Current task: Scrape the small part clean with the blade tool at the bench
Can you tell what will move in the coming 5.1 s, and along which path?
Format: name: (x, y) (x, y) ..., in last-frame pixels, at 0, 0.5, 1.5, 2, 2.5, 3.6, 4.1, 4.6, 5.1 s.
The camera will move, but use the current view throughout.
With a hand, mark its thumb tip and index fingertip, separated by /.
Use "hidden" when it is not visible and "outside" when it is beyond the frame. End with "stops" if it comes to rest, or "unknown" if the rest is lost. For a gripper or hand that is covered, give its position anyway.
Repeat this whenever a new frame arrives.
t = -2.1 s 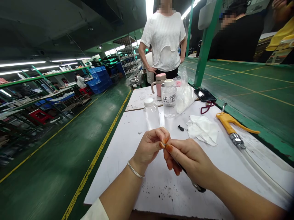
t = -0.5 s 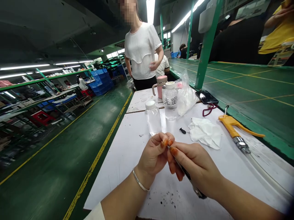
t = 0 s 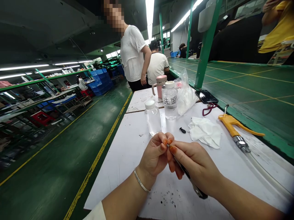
metal blade tool with dark handle: (188, 175) (186, 172) (170, 146) stops
left hand: (163, 142)/(164, 147) (163, 142)/(165, 147) (165, 141)/(167, 147) (166, 142)/(168, 148) (165, 140)/(168, 145) (165, 140)/(168, 144) (168, 140)/(170, 143) (166, 141)/(168, 148) (164, 141)/(167, 146)
right hand: (169, 146)/(172, 169) (169, 146)/(172, 168) (171, 147)/(175, 164) stops

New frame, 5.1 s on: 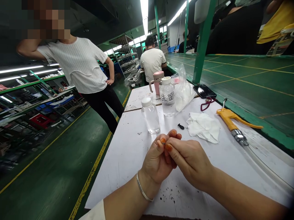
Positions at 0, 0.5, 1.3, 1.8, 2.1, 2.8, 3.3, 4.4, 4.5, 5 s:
right hand: (167, 146)/(172, 161) (167, 146)/(171, 158) (168, 147)/(173, 160) (167, 146)/(171, 157) (167, 146)/(171, 158) (172, 143)/(178, 160) (170, 147)/(173, 162) (168, 147)/(170, 158) (168, 147)/(171, 158) (171, 150)/(175, 161)

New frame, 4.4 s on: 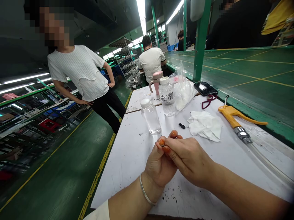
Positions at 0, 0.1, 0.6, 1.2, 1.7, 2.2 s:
left hand: (163, 141)/(166, 142) (163, 142)/(167, 141) (159, 143)/(160, 145) (162, 143)/(164, 141) (160, 143)/(160, 145) (161, 142)/(165, 139)

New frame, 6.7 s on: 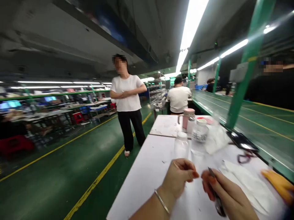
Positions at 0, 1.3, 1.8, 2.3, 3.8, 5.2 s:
metal blade tool with dark handle: (217, 196) (211, 177) (207, 179) stops
left hand: (204, 174)/(194, 173) (207, 175)/(208, 176) (205, 176)/(209, 177) (205, 176)/(209, 177) (206, 177)/(210, 176) (205, 176)/(204, 176)
right hand: (209, 176)/(206, 188) (215, 177)/(214, 196) (207, 180)/(210, 195) (207, 181)/(211, 195) (206, 181)/(214, 196) (206, 181)/(215, 198)

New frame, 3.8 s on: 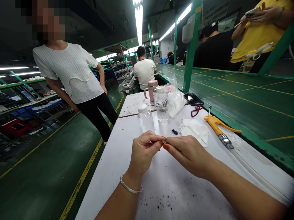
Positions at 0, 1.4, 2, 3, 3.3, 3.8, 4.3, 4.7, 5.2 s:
metal blade tool with dark handle: (164, 142) (165, 142) (164, 140) (166, 137) (165, 142) (165, 136) (165, 143) (165, 138) (165, 138)
left hand: (164, 141)/(167, 139) (163, 140)/(162, 141) (161, 139)/(161, 140) (161, 140)/(161, 141) (163, 141)/(162, 141) (161, 140)/(160, 141) stops
right hand: (164, 144)/(172, 154) (164, 145)/(173, 155) (164, 142)/(175, 154) (166, 139)/(172, 151) (164, 145)/(168, 156) (165, 138)/(174, 150) (164, 145)/(167, 155) (164, 141)/(172, 154) (166, 141)/(164, 152)

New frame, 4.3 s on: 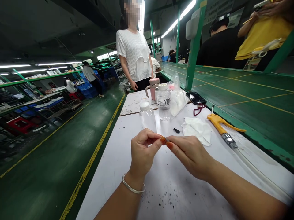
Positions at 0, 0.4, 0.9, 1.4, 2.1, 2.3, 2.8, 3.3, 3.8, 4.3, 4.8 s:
left hand: (165, 138)/(163, 140) (165, 139)/(163, 141) (163, 138)/(161, 141) (166, 140)/(163, 143) (166, 141)/(164, 143) (166, 141)/(163, 143) (168, 143)/(165, 146) (167, 142)/(163, 145) (167, 142)/(162, 145) (169, 145)/(165, 146) (166, 143)/(163, 146)
right hand: (167, 143)/(169, 153) (167, 139)/(174, 152) (169, 139)/(167, 150) (167, 145)/(172, 157) (170, 147)/(171, 157) (168, 147)/(171, 157) (168, 146)/(169, 155) (168, 151)/(170, 158) (168, 149)/(169, 157) (168, 147)/(169, 157) (167, 150)/(172, 158)

